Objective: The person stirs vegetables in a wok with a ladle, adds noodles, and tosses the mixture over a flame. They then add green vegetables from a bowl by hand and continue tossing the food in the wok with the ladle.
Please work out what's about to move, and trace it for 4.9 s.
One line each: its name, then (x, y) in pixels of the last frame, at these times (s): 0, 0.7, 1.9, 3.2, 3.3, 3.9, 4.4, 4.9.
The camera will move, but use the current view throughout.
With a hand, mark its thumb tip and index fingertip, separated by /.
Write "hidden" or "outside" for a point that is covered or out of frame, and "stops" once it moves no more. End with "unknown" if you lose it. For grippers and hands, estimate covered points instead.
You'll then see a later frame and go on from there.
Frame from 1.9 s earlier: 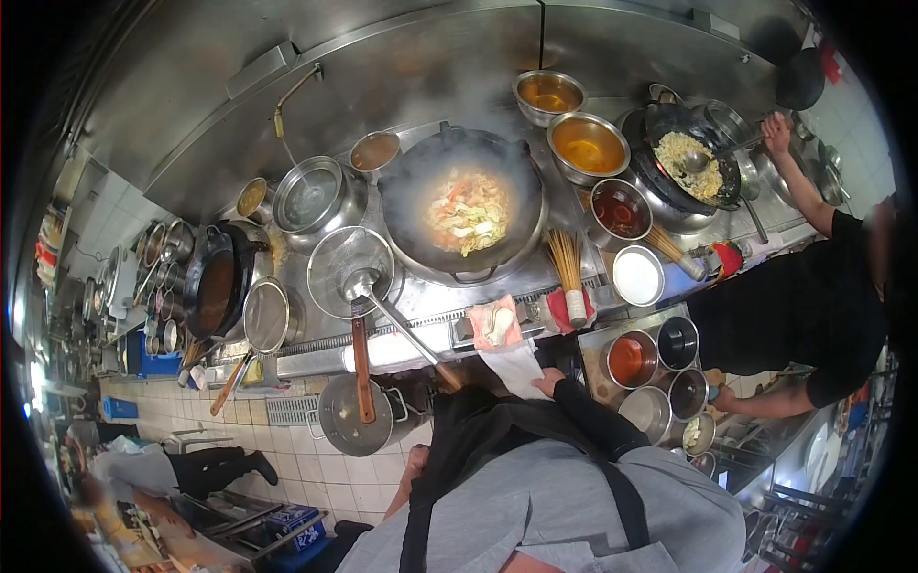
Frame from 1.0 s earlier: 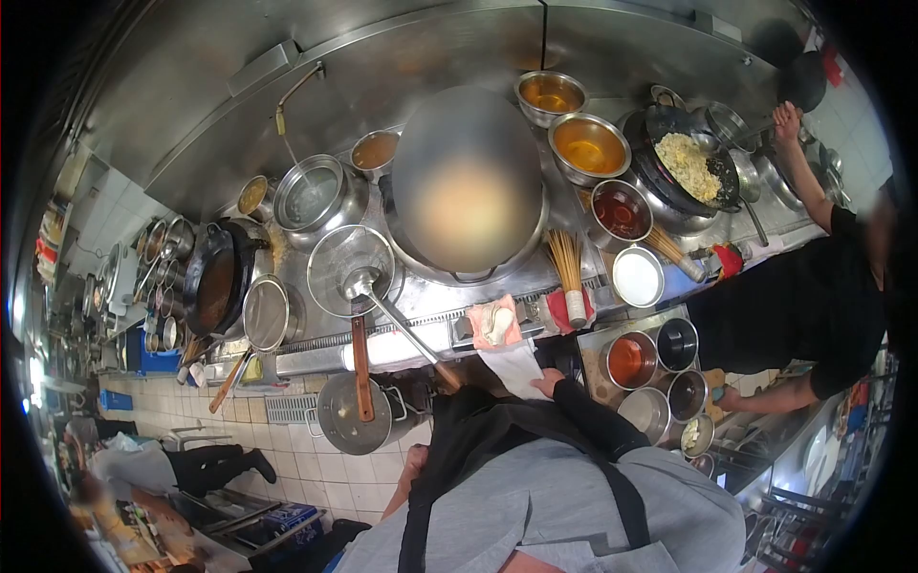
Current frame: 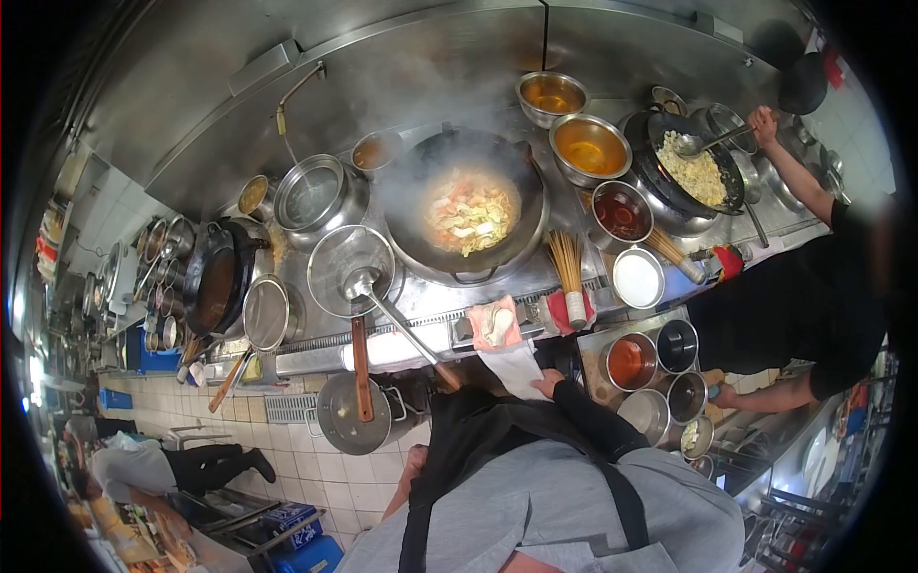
long metal ladle: (397, 321) (397, 321) (397, 321) (389, 312) (389, 300) (517, 227) (473, 207) (532, 226)
folded white pot-holder cloth: (498, 322) (498, 322) (498, 322) (486, 324) (442, 343) (426, 353) (434, 351) (443, 330)
left hand: (434, 456)/(432, 453) (410, 384)/(407, 383) unknown
right hand: (528, 383)/(537, 376) (534, 327)/(534, 317) unknown

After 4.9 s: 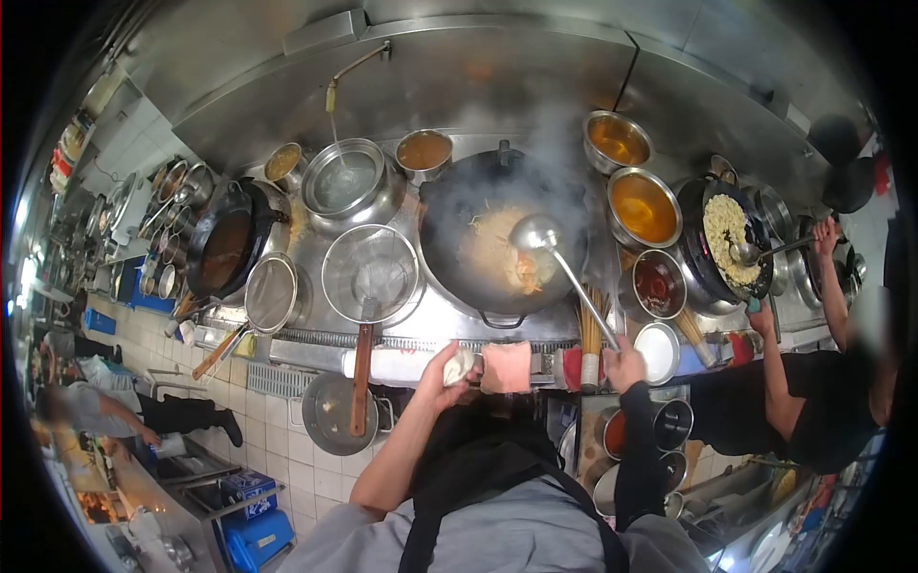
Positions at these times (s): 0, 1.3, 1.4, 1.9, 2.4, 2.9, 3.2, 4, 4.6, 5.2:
black wok: (503, 235) (503, 235) (503, 235) (501, 267) (500, 269) (501, 269) (502, 272) (505, 237) (507, 236) (502, 267)
long metal ladle: (572, 282) (523, 312) (531, 311) (536, 309) (540, 324) (535, 314) (546, 327) (554, 271) (569, 271) (556, 348)
folded white pot-holder cloth: (458, 368) (488, 317) (489, 329) (484, 387) (481, 365) (484, 361) (483, 357) (433, 406) (488, 321) (491, 347)
left hand: (455, 343)/(469, 354) (499, 312)/(499, 317) (501, 322)/(501, 324) (494, 376)/(497, 378) (492, 357)/(493, 359) (493, 356)/(493, 356) (491, 351)/(491, 351) (435, 388)/(449, 395) (499, 307)/(501, 320) (501, 335)/(503, 337)
right hand: (606, 351)/(611, 341) (548, 377)/(552, 365) (560, 392)/(564, 376) (563, 384)/(570, 366) (570, 393)/(574, 375) (566, 387)/(572, 369) (588, 405)/(593, 379) (554, 330)/(556, 327) (578, 344)/(584, 326) (576, 411)/(578, 391)

